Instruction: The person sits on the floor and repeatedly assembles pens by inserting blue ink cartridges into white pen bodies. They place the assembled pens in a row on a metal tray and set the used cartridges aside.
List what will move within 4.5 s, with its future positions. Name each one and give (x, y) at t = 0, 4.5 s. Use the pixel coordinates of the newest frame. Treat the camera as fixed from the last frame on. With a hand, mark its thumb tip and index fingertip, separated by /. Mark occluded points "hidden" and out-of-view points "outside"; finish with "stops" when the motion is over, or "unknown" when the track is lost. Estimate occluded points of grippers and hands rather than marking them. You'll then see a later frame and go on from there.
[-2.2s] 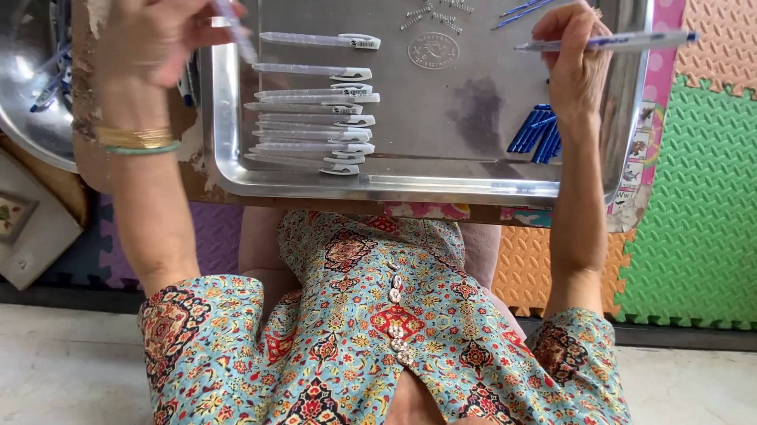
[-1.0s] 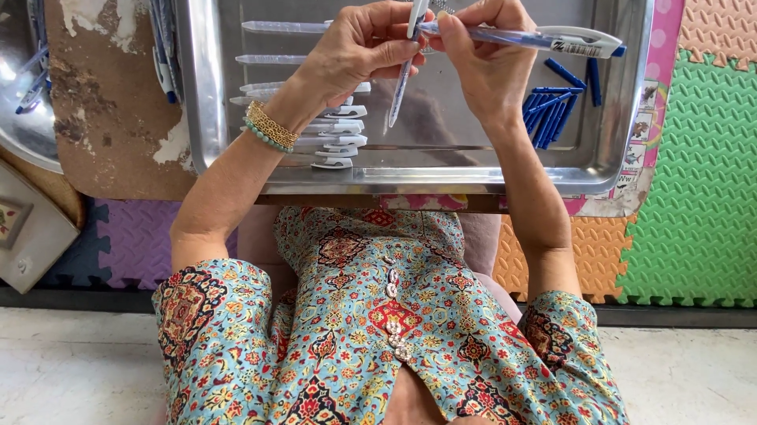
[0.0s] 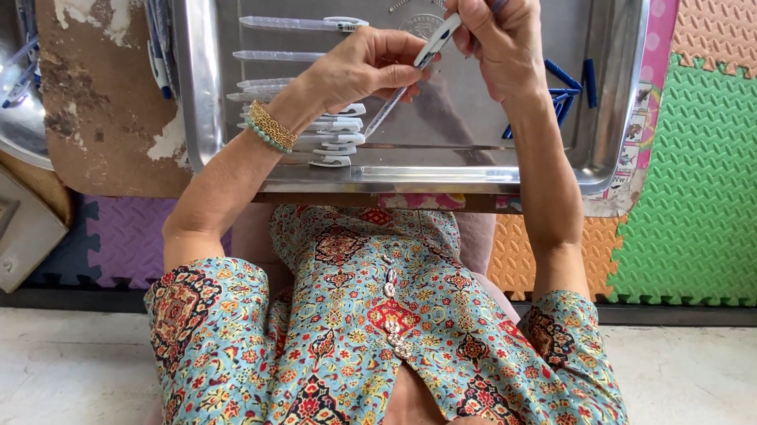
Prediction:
clear pen with white clip: (414, 71) (293, 43)
right hand: (467, 2)/(451, 16) outside/(533, 1)

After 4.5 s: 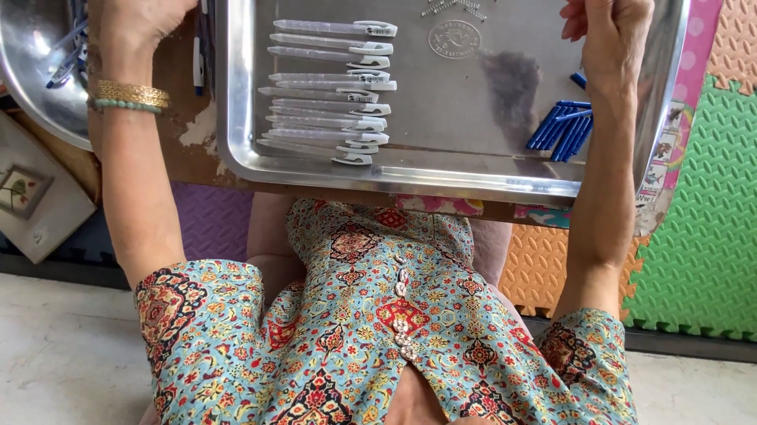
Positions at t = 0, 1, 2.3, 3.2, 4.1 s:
blue and white pen: hidden (577, 51) (561, 23) (546, 43) (526, 26)
clear pen with white clip: hidden (138, 3) (432, 56) (431, 62) (440, 60)
right hand: outside/(569, 11) outside/(562, 29) (485, 13)/(494, 8) (472, 22)/(486, 28) outside

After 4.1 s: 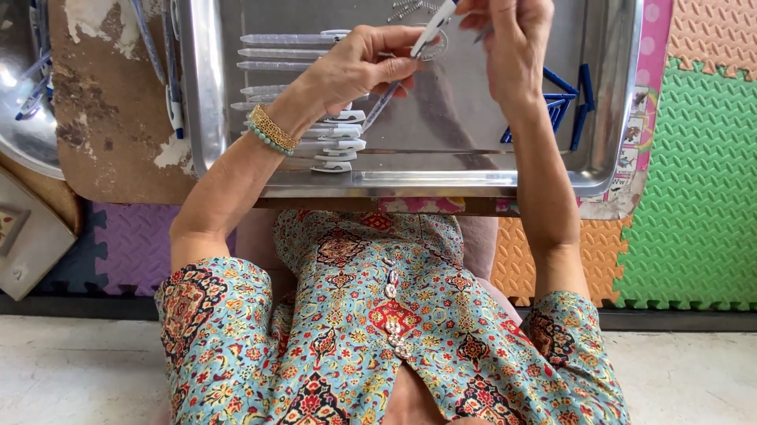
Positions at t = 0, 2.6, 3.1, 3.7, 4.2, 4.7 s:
blue and white pen: (486, 28) hidden hidden (522, 24) (543, 32) (532, 41)
clear pen with white clip: (408, 65) (292, 24) stops
clear pen with white clip: hidden hidden hidden (352, 51) (417, 65) (419, 66)
left hand: (417, 68)/(438, 39) (232, 4)/(221, 8) (140, 21)/(130, 20) (360, 17)/(372, 25) (422, 58)/(443, 22) (425, 68)/(440, 31)
right hand: outside/(469, 1) (594, 7)/(593, 9) outside/(560, 15) outside/(498, 29) (473, 26)/(489, 22) (460, 32)/(474, 28)

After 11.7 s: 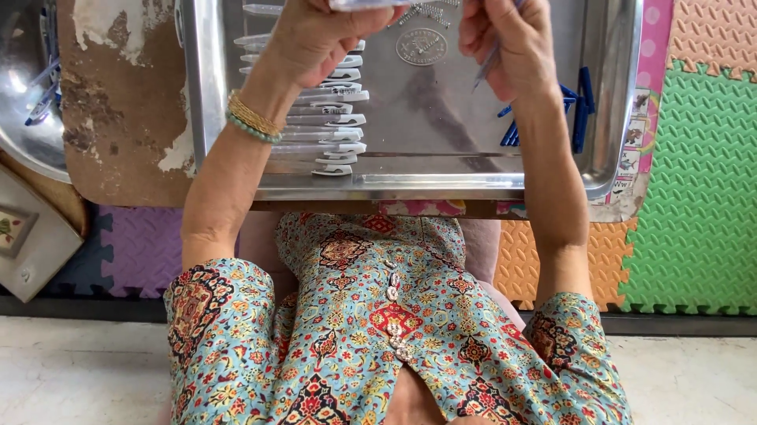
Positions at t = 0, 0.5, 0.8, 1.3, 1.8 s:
blue and white pen: (497, 47) (513, 28) (540, 20) (525, 22) (443, 120)
clear pen with white clip: (378, 4) (412, 75) (407, 62) (409, 63) (402, 72)
left hand: (385, 18)/outside (416, 68)/(434, 50) (415, 48)/(426, 27) stops
right hand: outside/(467, 13) outside/(495, 1) (471, 20)/(471, 29) (444, 24)/(451, 21) (407, 52)/(420, 55)

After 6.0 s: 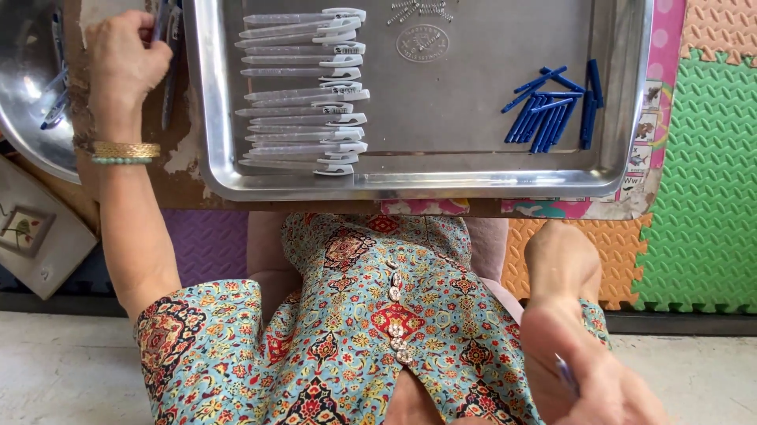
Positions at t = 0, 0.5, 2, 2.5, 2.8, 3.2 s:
blue and white pen: hidden (583, 377) (508, 29) (507, 14) (481, 8) hidden
clear pen with white clip: (160, 26) (275, 41) (397, 64) (395, 68) (405, 73) (407, 68)
left hand: (160, 45)/(160, 30) (269, 12)/(266, 4) (417, 56)/(422, 27) (415, 57)/(423, 35) (419, 75)/(434, 64) (424, 67)/(440, 48)

